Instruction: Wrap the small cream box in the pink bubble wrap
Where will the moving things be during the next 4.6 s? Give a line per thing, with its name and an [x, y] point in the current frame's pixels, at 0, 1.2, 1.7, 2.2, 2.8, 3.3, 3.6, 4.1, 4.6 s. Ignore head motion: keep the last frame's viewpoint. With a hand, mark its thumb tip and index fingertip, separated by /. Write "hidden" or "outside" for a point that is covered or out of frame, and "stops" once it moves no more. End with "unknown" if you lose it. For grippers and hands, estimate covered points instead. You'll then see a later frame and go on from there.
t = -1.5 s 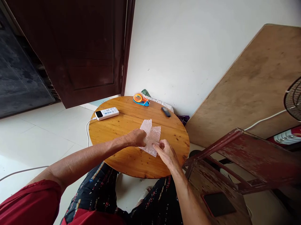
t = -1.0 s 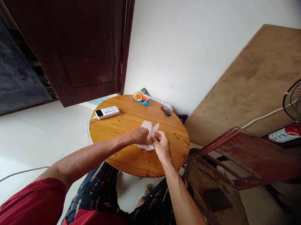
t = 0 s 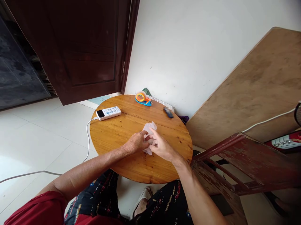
pink bubble wrap sheet: [150, 136] [149, 141] [147, 149] [148, 143] [148, 144] [148, 146] [146, 144] [146, 143] [150, 143]
left hand: [147, 143]/[148, 135] [145, 143]/[143, 132] [143, 149]/[148, 142] [151, 144]/[148, 134] [149, 140]/[147, 130] [146, 138]/[148, 132] [146, 139]/[146, 133] [148, 142]/[147, 131] [146, 144]/[146, 131]
right hand: [151, 145]/[149, 128] [151, 142]/[151, 142] [150, 149]/[149, 146] [152, 140]/[152, 142] [151, 135]/[149, 137] [153, 145]/[148, 141] [150, 148]/[148, 141] [152, 148]/[147, 141] [155, 147]/[155, 144]

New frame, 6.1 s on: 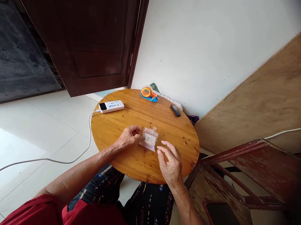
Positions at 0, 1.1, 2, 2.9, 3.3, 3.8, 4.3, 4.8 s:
pink bubble wrap sheet: [149, 139] [147, 138] [151, 140] [150, 139] [150, 140] [153, 137] [153, 138] [155, 135]
left hand: [138, 137]/[142, 132] [148, 144]/[149, 137] [147, 143]/[147, 141] [145, 140]/[146, 135] [147, 145]/[148, 129] [144, 137]/[144, 126] [158, 126]/[156, 124] [154, 117]/[149, 119]
right hand: [160, 150]/[157, 148] [151, 144]/[149, 140] [155, 154]/[149, 146] [162, 139]/[161, 137] [153, 129]/[154, 134] [162, 116]/[161, 120] [162, 123]/[162, 124] [168, 124]/[164, 126]

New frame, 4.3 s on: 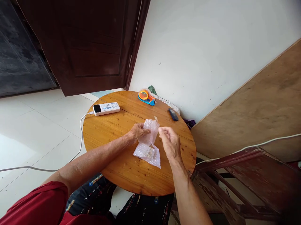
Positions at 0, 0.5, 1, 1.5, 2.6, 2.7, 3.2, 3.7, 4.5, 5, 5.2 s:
pink bubble wrap sheet: [149, 144] [151, 140] [147, 142] [147, 139] [142, 146] stops
small cream box: [149, 153] [149, 153] [149, 153] [149, 153] [158, 145] [172, 145] [182, 151] [182, 151] [179, 150] [149, 142] [149, 142]
left hand: [154, 131]/[152, 129] [150, 121]/[145, 123] [139, 125]/[136, 126] [136, 119]/[134, 115] [146, 169]/[148, 139] [146, 173]/[149, 144] [149, 172]/[150, 148] [145, 171]/[146, 154] [153, 182]/[151, 164] [150, 174]/[147, 162] [146, 170]/[144, 163]
right hand: [158, 128]/[158, 128] [164, 129]/[160, 131] [165, 130]/[162, 131] [164, 131]/[163, 129] [157, 147]/[159, 139] [168, 147]/[172, 140] [163, 145]/[157, 139] [153, 140]/[150, 135] [177, 151]/[180, 143] [150, 147]/[149, 136] [150, 148]/[152, 135]

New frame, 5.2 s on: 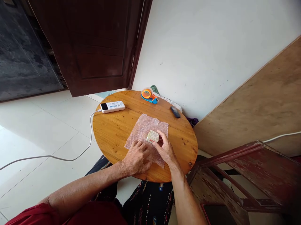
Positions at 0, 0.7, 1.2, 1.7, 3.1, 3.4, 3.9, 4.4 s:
pink bubble wrap sheet: [147, 139] [150, 137] [154, 132] [153, 130] [153, 133] [148, 132] [145, 132] [155, 131]
left hand: [150, 162]/[149, 156] [140, 159]/[145, 148] [147, 140]/[147, 140] [151, 137]/[150, 137] [148, 136]/[150, 131] [138, 133]/[140, 129] [137, 134]/[135, 133] [152, 141]/[153, 143]
right hand: [154, 142]/[155, 130] [155, 160]/[151, 154] [156, 147]/[158, 140] [159, 137]/[159, 140] [151, 144]/[149, 141] [148, 143]/[147, 138] [149, 143]/[146, 137] [149, 144]/[151, 132]

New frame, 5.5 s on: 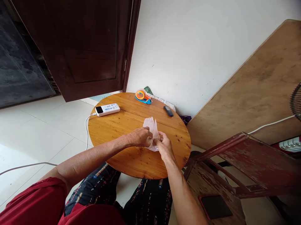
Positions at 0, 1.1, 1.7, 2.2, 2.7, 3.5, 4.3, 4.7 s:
pink bubble wrap sheet: [151, 134] [149, 132] [149, 132] [152, 131] [152, 131] [150, 135] [149, 139] [148, 135]
left hand: [149, 142]/[151, 141] [151, 140]/[150, 131] [149, 142]/[151, 131] [149, 143]/[152, 137] [149, 142]/[148, 138] [149, 141]/[144, 128] [146, 143]/[145, 140] unknown
right hand: [153, 138]/[155, 132] [154, 144]/[152, 130] [152, 132]/[154, 135] [151, 133]/[152, 133] [154, 134]/[153, 133] [153, 137]/[154, 138] [150, 142]/[150, 139] [151, 132]/[150, 135]

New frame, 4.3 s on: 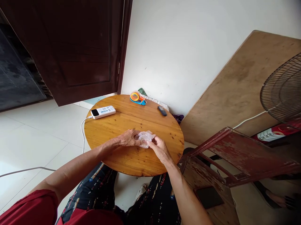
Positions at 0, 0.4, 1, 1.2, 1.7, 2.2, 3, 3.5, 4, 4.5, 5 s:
right hand: [147, 141]/[146, 138] [147, 132]/[146, 134] [145, 127]/[145, 129] [146, 127]/[145, 128] [147, 130]/[145, 131] [144, 136]/[142, 130] [145, 136]/[145, 134] [144, 136]/[145, 133] [147, 135]/[145, 133] [147, 134]/[144, 135] [152, 130]/[150, 129]

